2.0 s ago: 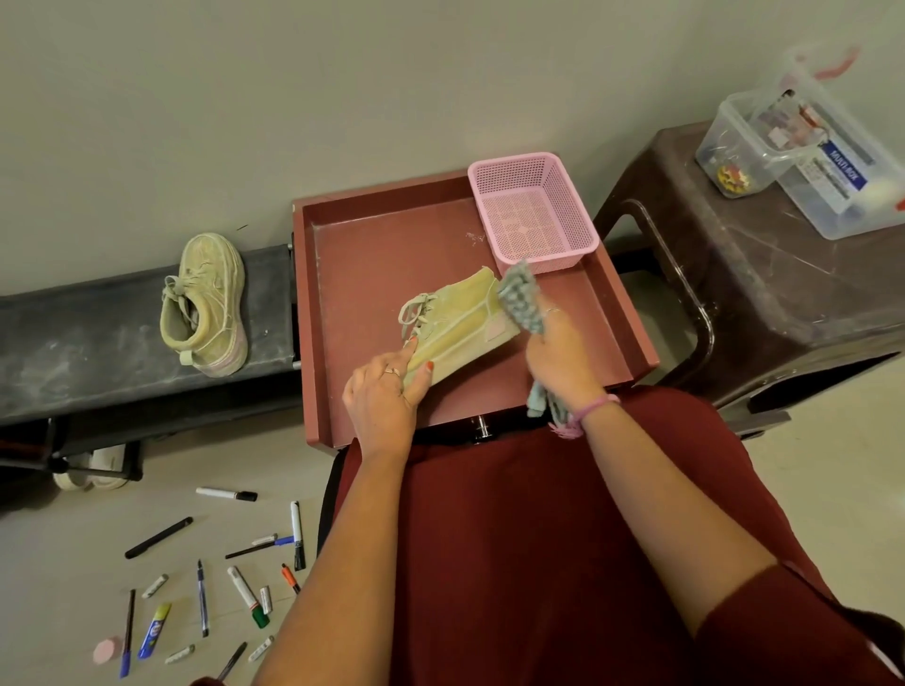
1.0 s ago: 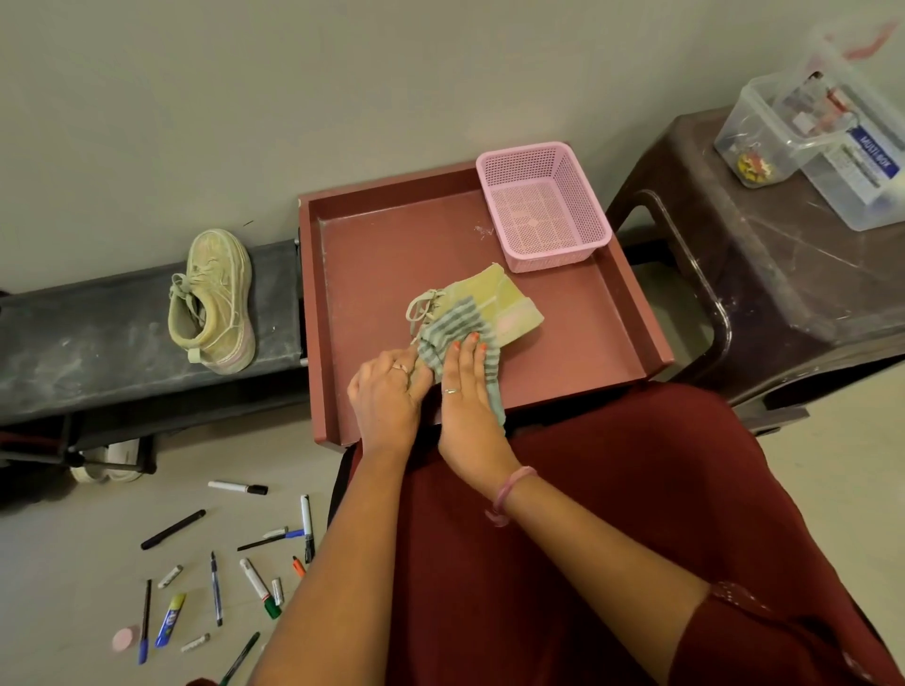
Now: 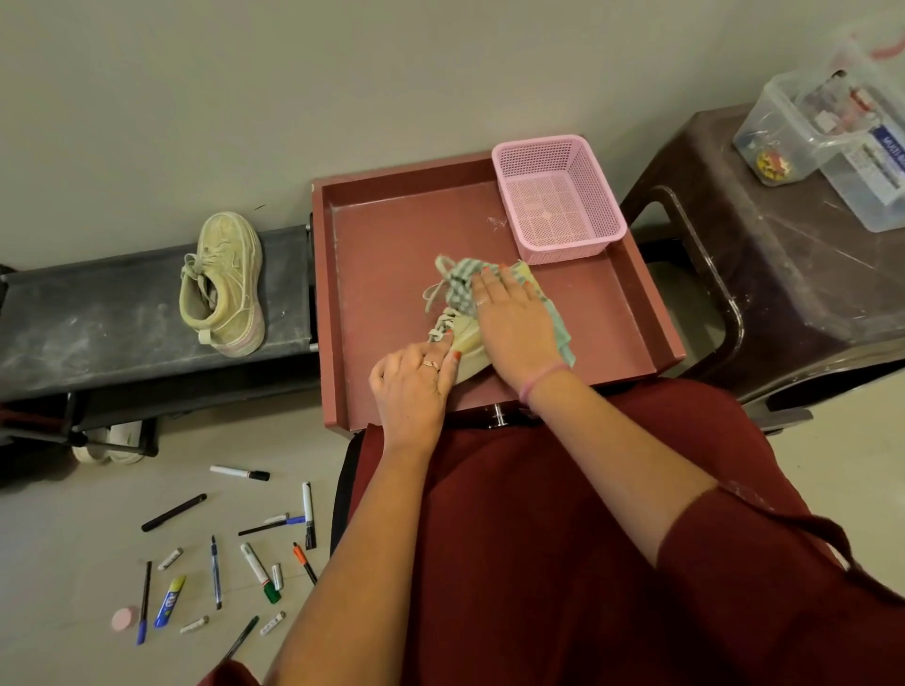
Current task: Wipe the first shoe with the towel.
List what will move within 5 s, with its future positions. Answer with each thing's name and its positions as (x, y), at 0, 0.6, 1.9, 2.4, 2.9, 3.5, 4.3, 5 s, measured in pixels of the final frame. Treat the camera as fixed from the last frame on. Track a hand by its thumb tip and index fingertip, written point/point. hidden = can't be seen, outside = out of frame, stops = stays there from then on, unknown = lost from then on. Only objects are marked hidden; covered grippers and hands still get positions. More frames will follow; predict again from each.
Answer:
pale yellow sneaker: (472, 328) (472, 324) (455, 322) (467, 338) (490, 333) (492, 340) (473, 371) (443, 369)
green striped towel: (498, 297) (498, 271) (548, 362) (589, 357) (486, 361) (480, 378) (584, 347) (493, 360)
left hand: (448, 354)/(446, 340) (447, 354)/(444, 341) (428, 330)/(370, 370) (443, 336)/(491, 342) (470, 373)/(498, 356) (514, 393)/(536, 347) (439, 369)/(495, 380) (422, 379)/(472, 379)
right hand: (491, 304)/(480, 266) (501, 298)/(494, 256) (500, 333)/(511, 317) (587, 315)/(566, 298) (591, 411)/(563, 370) (498, 405)/(476, 340) (587, 321)/(554, 297) (502, 398)/(477, 363)

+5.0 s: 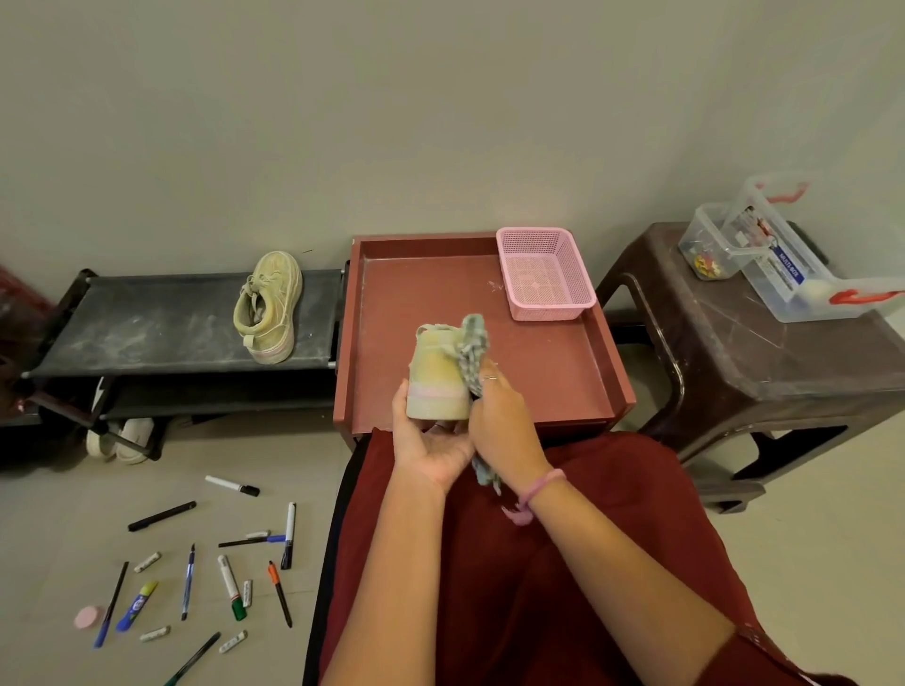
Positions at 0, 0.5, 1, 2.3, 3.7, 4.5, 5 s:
pale yellow sneaker: (438, 373) (424, 375) (380, 359) (425, 362) (452, 375) (467, 374) (468, 375)
green striped towel: (477, 371) (466, 377) (406, 350) (415, 392) (478, 330) (469, 309) (453, 360)
left hand: (422, 376)/(459, 386) (414, 378)/(446, 379) (387, 355)/(395, 347) (410, 396)/(413, 387) (467, 414)/(431, 390) (469, 426)/(434, 385) (470, 436)/(439, 391)
right hand: (480, 399)/(464, 372) (474, 383)/(447, 351) (411, 375)/(400, 339) (447, 429)/(422, 369) (494, 354)/(476, 323) (491, 315)/(476, 311) (499, 358)/(453, 368)

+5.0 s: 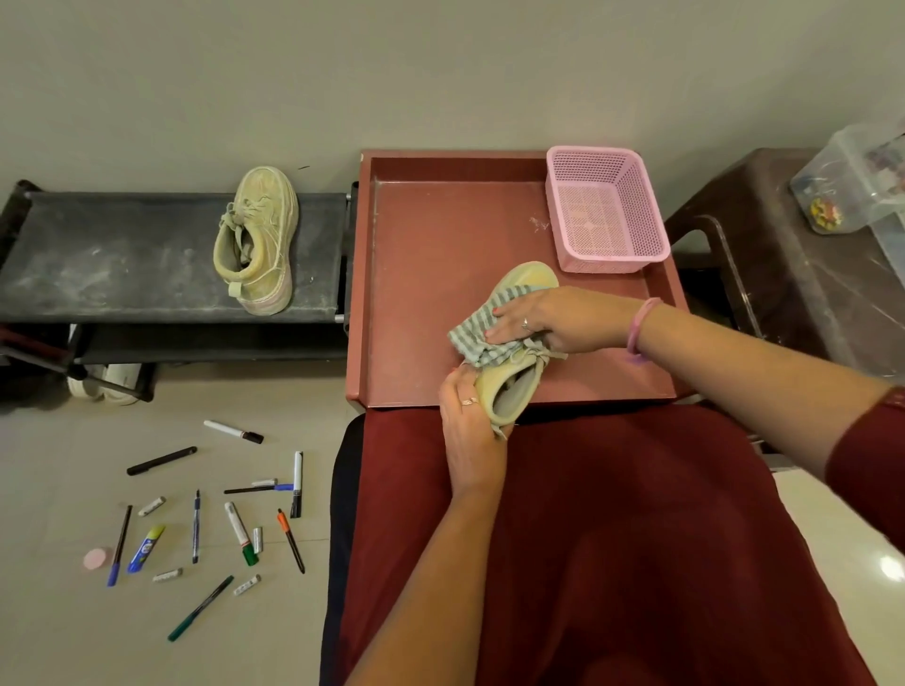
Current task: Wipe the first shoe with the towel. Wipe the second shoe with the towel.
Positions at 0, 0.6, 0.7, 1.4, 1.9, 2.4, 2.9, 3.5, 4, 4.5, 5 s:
pale yellow sneaker: (512, 347) (517, 346) (519, 344) (499, 339) (486, 330) (362, 270) (310, 229) (310, 244) (307, 241) (311, 253) (311, 253)
green striped towel: (495, 328) (500, 334) (510, 337) (519, 289) (606, 316) (543, 330) (528, 339) (517, 343) stops
left hand: (511, 420)/(475, 365) (513, 421)/(476, 376) (513, 423)/(478, 374) (512, 398)/(471, 366) (493, 387)/(455, 353) (375, 328)/(320, 300) (327, 266)/(271, 245) (322, 272)/(271, 256) (320, 269)/(264, 256) (288, 333)/(231, 281) (233, 277)/(226, 272)
right hand: (553, 329)/(494, 338) (529, 346)/(485, 352) (552, 342)/(506, 353) (573, 278)/(521, 266) (620, 306)/(608, 288) (561, 316)/(549, 302) (548, 325)/(535, 313) (534, 325)/(520, 317) (532, 327)/(518, 318) stops

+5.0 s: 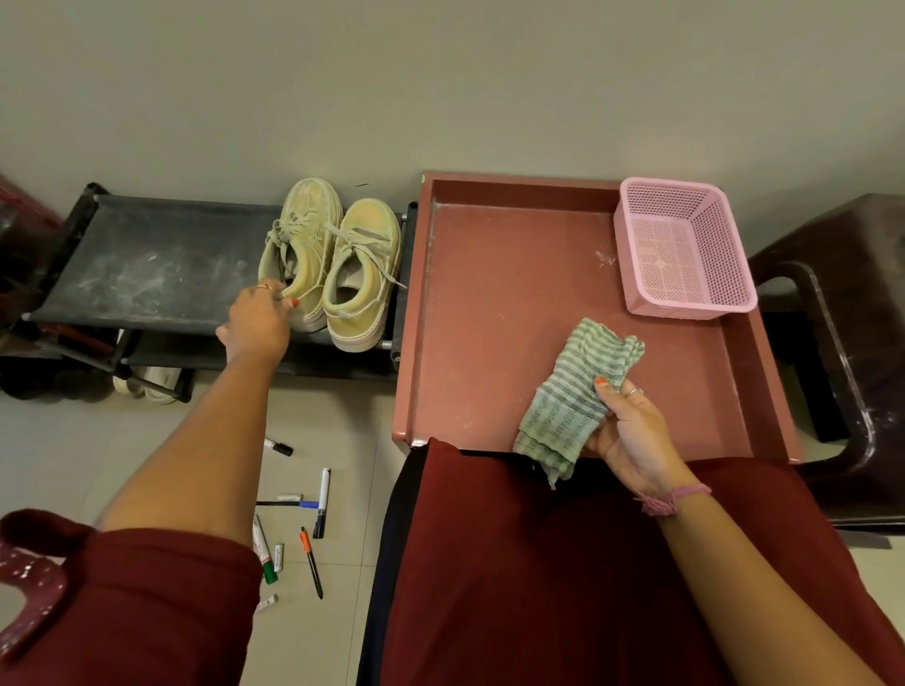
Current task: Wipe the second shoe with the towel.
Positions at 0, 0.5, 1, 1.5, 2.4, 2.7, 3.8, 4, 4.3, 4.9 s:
pale yellow sneaker: (300, 253) (230, 257) (398, 311) (595, 444) (665, 420) (624, 412) (611, 387) (575, 391) stops
green striped towel: (577, 397) (599, 403) (676, 405) (700, 447) (733, 423) (682, 371) (693, 365) (653, 404) (629, 390) (615, 347)
left hand: (283, 296)/(276, 290) (193, 285)/(182, 274) (347, 352)/(352, 344) (572, 451)/(577, 452) (701, 512)/(683, 364) (669, 468)/(658, 380) (639, 463)/(596, 351) (611, 456)/(556, 333) (603, 451)/(591, 394) (614, 441)/(571, 350)
right hand: (597, 382)/(584, 369) (621, 388)/(605, 373) (712, 393)/(692, 372) (711, 419)/(676, 425) (753, 383)/(704, 382) (685, 435)/(666, 373) (700, 393)/(665, 380) (660, 399)/(627, 390) (623, 441)/(591, 394) (657, 396)/(626, 359)

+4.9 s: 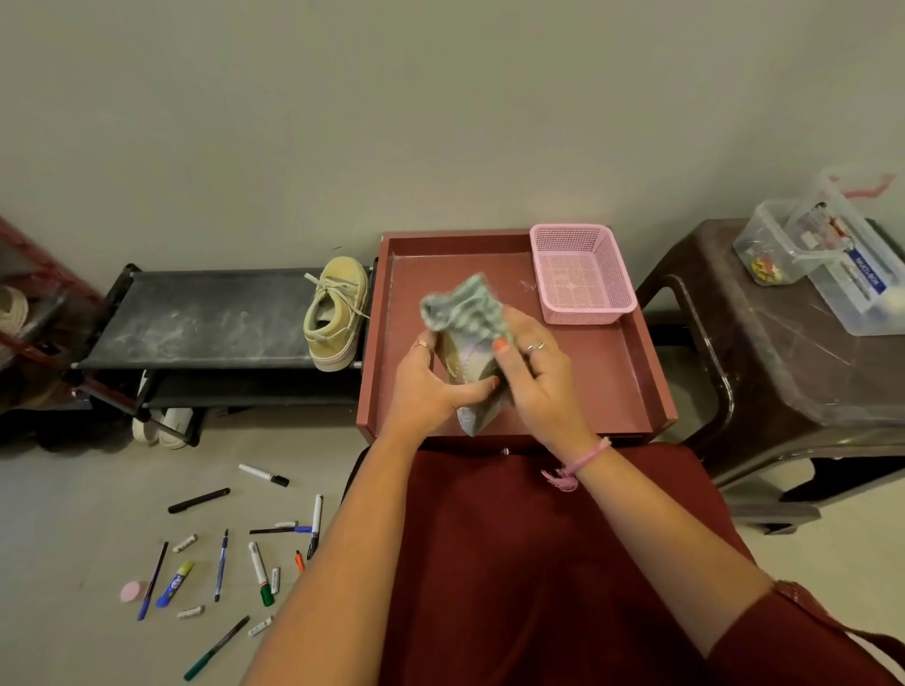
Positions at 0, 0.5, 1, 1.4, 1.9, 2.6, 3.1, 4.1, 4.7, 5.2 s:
pale yellow sneaker: (474, 366) (481, 361) (491, 365) (483, 377) (459, 367) (451, 372) (498, 385) (481, 389) (487, 384) (491, 379)
green striped towel: (468, 314) (486, 304) (501, 333) (468, 322) (492, 364) (495, 356) (472, 372) (494, 354) (473, 370) (463, 371)
left hand: (492, 386)/(463, 331) (502, 397)/(470, 330) (509, 410)/(472, 331) (508, 409)/(483, 342) (484, 398)/(429, 310) (479, 413)/(441, 325) (510, 426)/(466, 362) (494, 433)/(447, 370) (491, 432)/(445, 372) (489, 431)/(450, 379)
right hand: (496, 341)/(479, 322) (498, 330)/(486, 332) (492, 316)/(497, 339) (497, 359)/(482, 334) (485, 354)/(462, 361) (496, 373)/(493, 402) (481, 404)/(470, 367) (506, 377)/(507, 351) (478, 394)/(477, 366) (466, 391)/(464, 367)

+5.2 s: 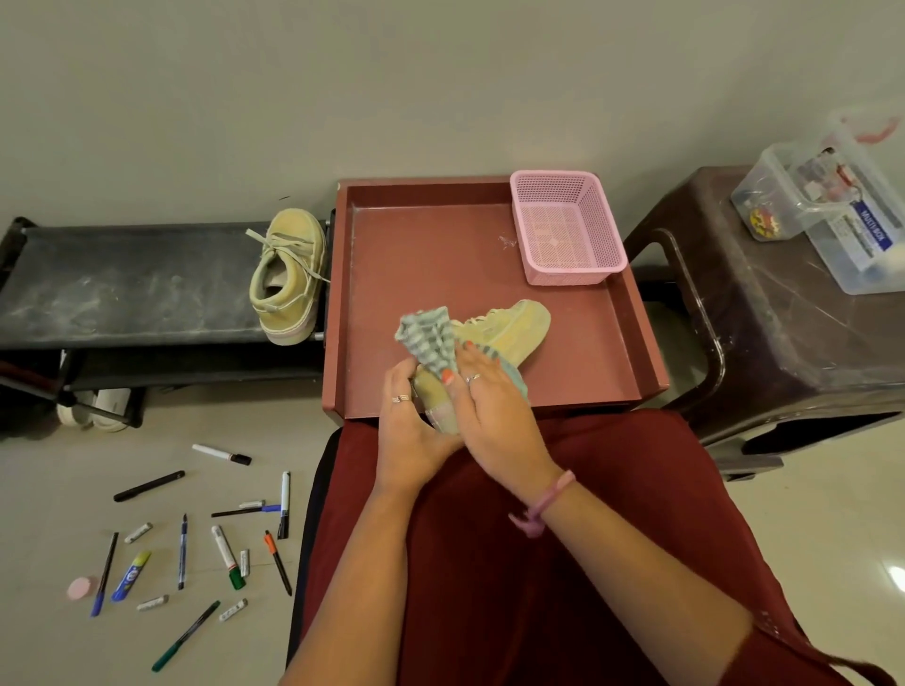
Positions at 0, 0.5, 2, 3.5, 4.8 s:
pale yellow sneaker: (478, 355) (472, 354) (460, 360) (465, 351) (464, 364)
green striped towel: (445, 347) (446, 341) (511, 285) (533, 304) (532, 352)
left hand: (477, 414)/(431, 356) (476, 419)/(425, 360) (480, 414)/(427, 351) (463, 402)/(407, 319) (457, 411)/(434, 334)
right hand: (450, 371)/(445, 341) (445, 361)/(436, 340) (520, 310)/(516, 293) (541, 320)/(535, 301) (524, 373)/(517, 358)

